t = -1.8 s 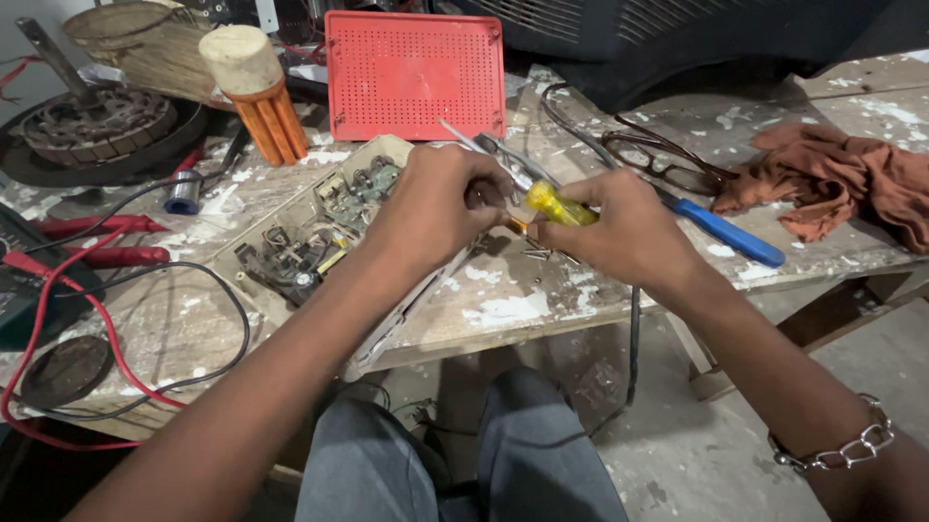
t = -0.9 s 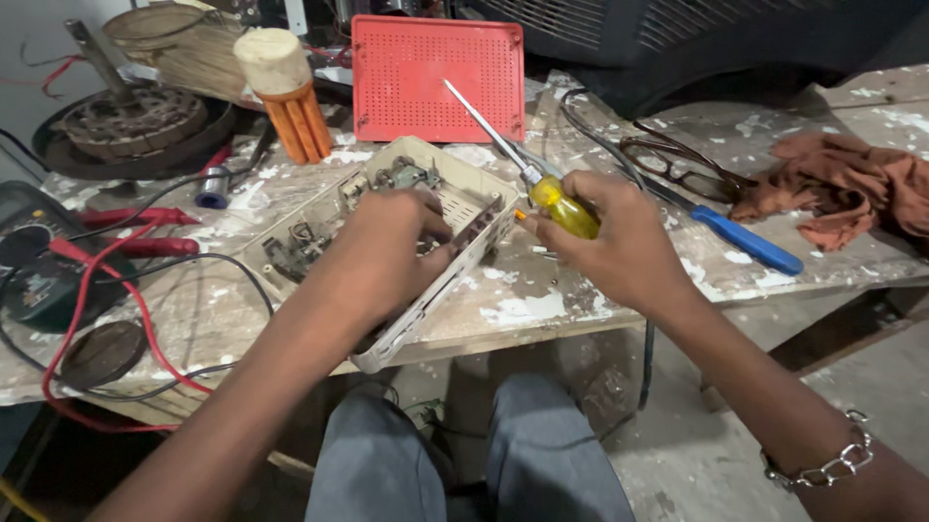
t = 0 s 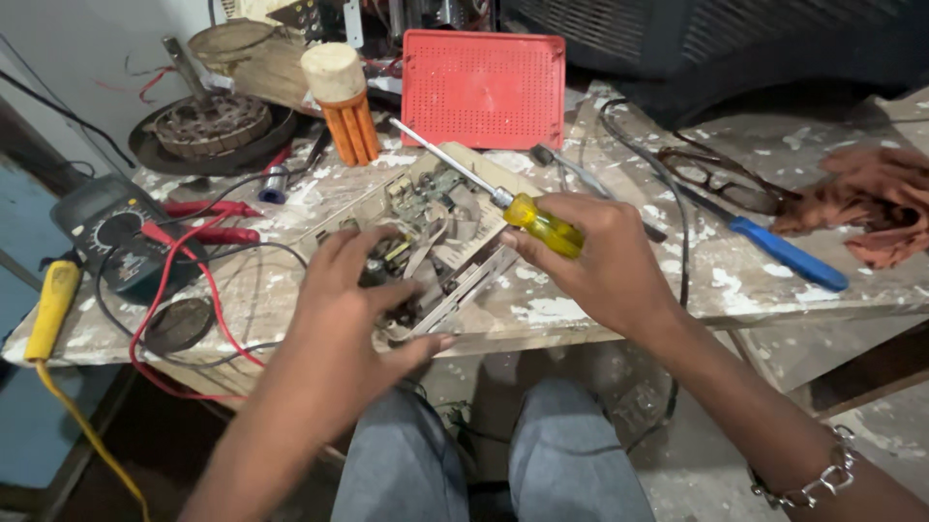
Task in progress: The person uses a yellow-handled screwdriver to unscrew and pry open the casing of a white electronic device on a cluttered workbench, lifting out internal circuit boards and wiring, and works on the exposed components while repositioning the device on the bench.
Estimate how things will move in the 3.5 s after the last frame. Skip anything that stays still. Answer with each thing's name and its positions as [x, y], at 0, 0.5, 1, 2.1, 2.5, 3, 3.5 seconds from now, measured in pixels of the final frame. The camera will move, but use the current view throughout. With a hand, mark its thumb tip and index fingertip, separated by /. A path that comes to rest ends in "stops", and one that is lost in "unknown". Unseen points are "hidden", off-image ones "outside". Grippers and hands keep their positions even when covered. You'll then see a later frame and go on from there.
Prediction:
yellow-handled screwdriver: [520, 212] [538, 278] [575, 326] [567, 346] [602, 292] [495, 178] [488, 194]
white electronic device casing with circuit boards: [421, 244] [416, 231] [410, 228] [419, 229] [422, 229] [416, 234] [422, 237]
left hand: [437, 343]/[421, 284] [411, 313]/[407, 277] [405, 308]/[392, 267] [385, 291]/[382, 285] [389, 286]/[381, 274] [387, 290]/[387, 275] [403, 301]/[402, 286]
right hand: [510, 243]/[533, 218] [549, 303]/[542, 259] [584, 355]/[580, 318] [571, 373]/[565, 333] [622, 324]/[610, 268] [509, 207]/[517, 175] [519, 221]/[500, 185]

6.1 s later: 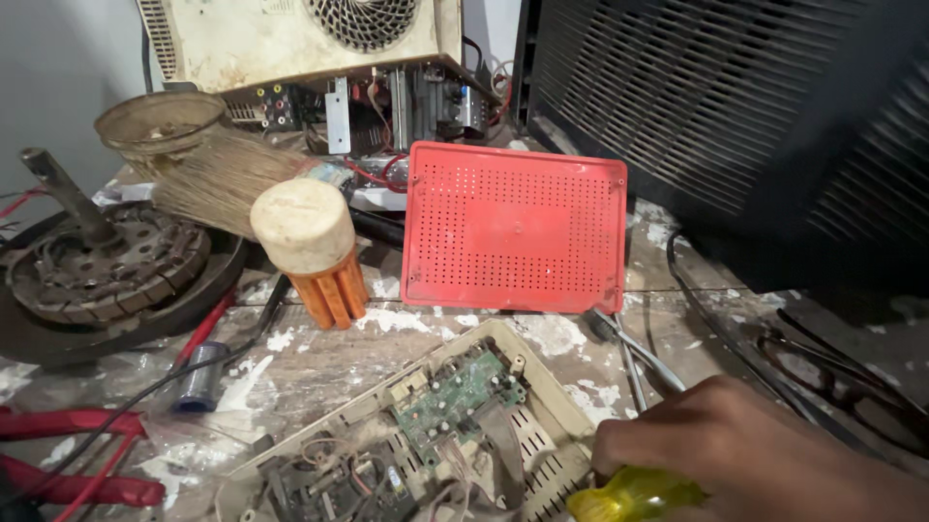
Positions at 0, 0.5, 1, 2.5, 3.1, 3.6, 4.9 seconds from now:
yellow-handled screwdriver: [591, 507] [581, 493] [558, 465] [560, 426] [606, 296] [578, 288] [590, 181]
white electronic device casing with circuit boards: [421, 457] [416, 450] [415, 462] [409, 440] [431, 428] [432, 400] [589, 466]
right hand: [629, 514]/[625, 479] [614, 503]/[608, 470] [599, 489]/[581, 455] [574, 466]/[573, 423] [587, 361]/[616, 350] [566, 351]/[585, 347] [544, 270]/[599, 240]

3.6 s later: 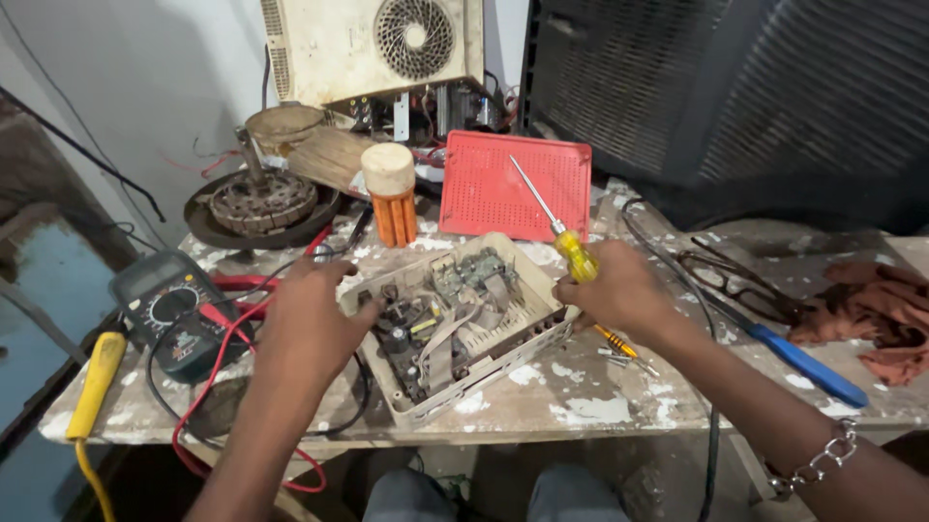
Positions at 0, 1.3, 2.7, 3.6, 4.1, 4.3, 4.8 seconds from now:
yellow-handled screwdriver: [568, 244] [569, 156] [590, 202] [580, 223] [572, 226] [575, 227] [578, 231]
white electronic device casing with circuit boards: [457, 319] [569, 355] [484, 341] [409, 340] [430, 340] [435, 335] [446, 330]
left hand: [379, 305]/[349, 267] [448, 259]/[458, 269] [357, 295]/[374, 306] [426, 235]/[438, 249] [458, 241]/[456, 236] [468, 252]/[464, 238] [482, 229]/[477, 216]
right hand: [558, 291]/[574, 290] [538, 220]/[577, 198] [563, 245]/[559, 244] [563, 278]/[540, 262] [546, 272]/[538, 264] stops

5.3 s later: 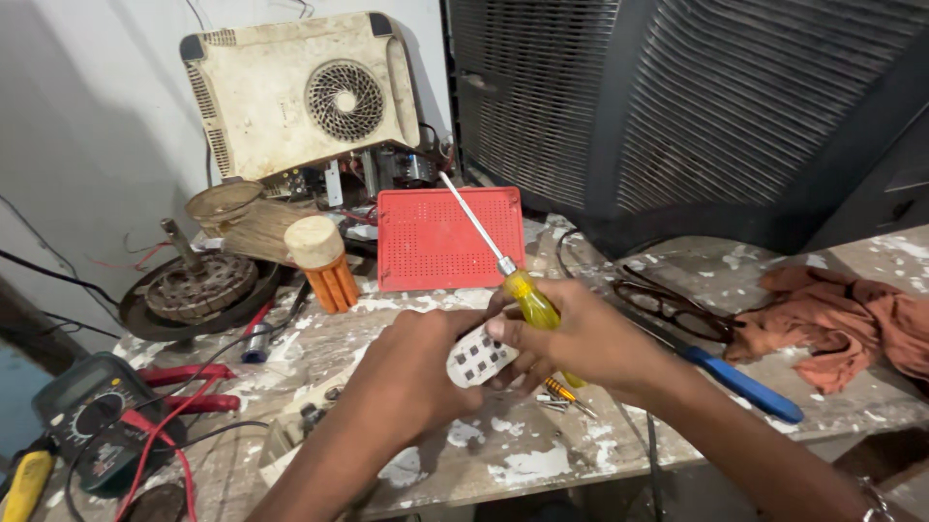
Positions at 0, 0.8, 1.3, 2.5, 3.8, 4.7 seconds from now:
yellow-handled screwdriver: [520, 286] [645, 341] [626, 370] [626, 392] [626, 398] [628, 406]
white electronic device casing with circuit boards: [392, 391] [408, 376] [410, 380] [395, 375] [395, 379] [395, 385]
left hand: [476, 394]/[489, 327] [472, 382]/[471, 335] [461, 383]/[469, 333] [476, 378]/[473, 344] [474, 383]/[483, 349] [479, 389]/[486, 356]
right hand: [488, 325]/[486, 320] [677, 363]/[677, 332] [667, 408]/[670, 366] [652, 420]/[658, 387] [665, 428]/[652, 387] [664, 438]/[655, 403]

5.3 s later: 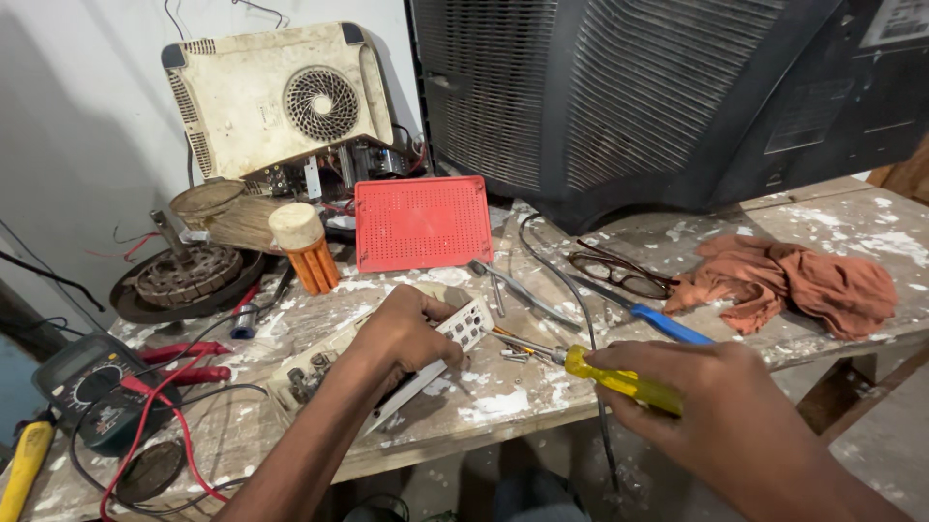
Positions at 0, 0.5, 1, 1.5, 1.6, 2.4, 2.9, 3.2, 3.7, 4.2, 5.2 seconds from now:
yellow-handled screwdriver: [579, 361] [572, 373] [578, 365] [575, 371] [573, 372] [573, 384] [585, 374] [583, 381] [578, 384] [585, 377] [586, 378]
left hand: [455, 369]/[461, 330] [454, 368]/[461, 336] [454, 371]/[460, 337] [456, 372]/[464, 340] [455, 373]/[464, 342] [456, 373]/[463, 343] [460, 379]/[468, 347] [460, 379]/[468, 348] [458, 378]/[464, 346] stops
right hand: [613, 406]/[598, 361] [638, 435]/[590, 375] [612, 415]/[598, 364] [629, 424]/[593, 376] [636, 426]/[589, 376] [644, 458]/[592, 409] [617, 419]/[614, 370] [619, 427]/[601, 374] [631, 440]/[595, 382] [614, 423]/[611, 364] [644, 421]/[607, 364]

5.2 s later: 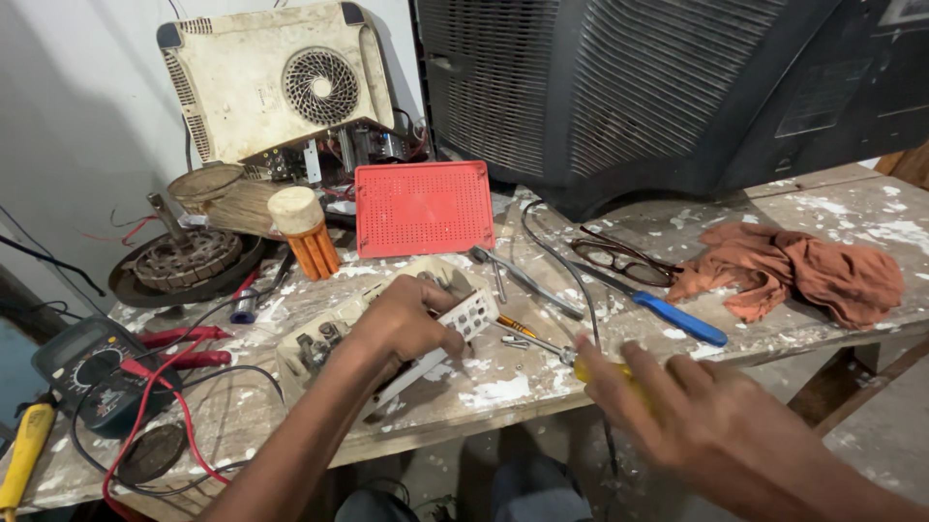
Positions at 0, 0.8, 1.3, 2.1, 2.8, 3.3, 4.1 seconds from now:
yellow-handled screwdriver: [586, 365] [597, 349] [586, 359] [589, 348] [584, 358] stops
left hand: [456, 359]/[465, 328] [458, 352]/[464, 322] [460, 346]/[464, 312] [459, 345]/[466, 306] stops
right hand: [644, 408]/[608, 352] [605, 374]/[626, 357] [634, 392]/[619, 342] [611, 388]/[605, 338] [618, 402]/[623, 353] [618, 399]/[620, 349] [605, 408]/[587, 342]

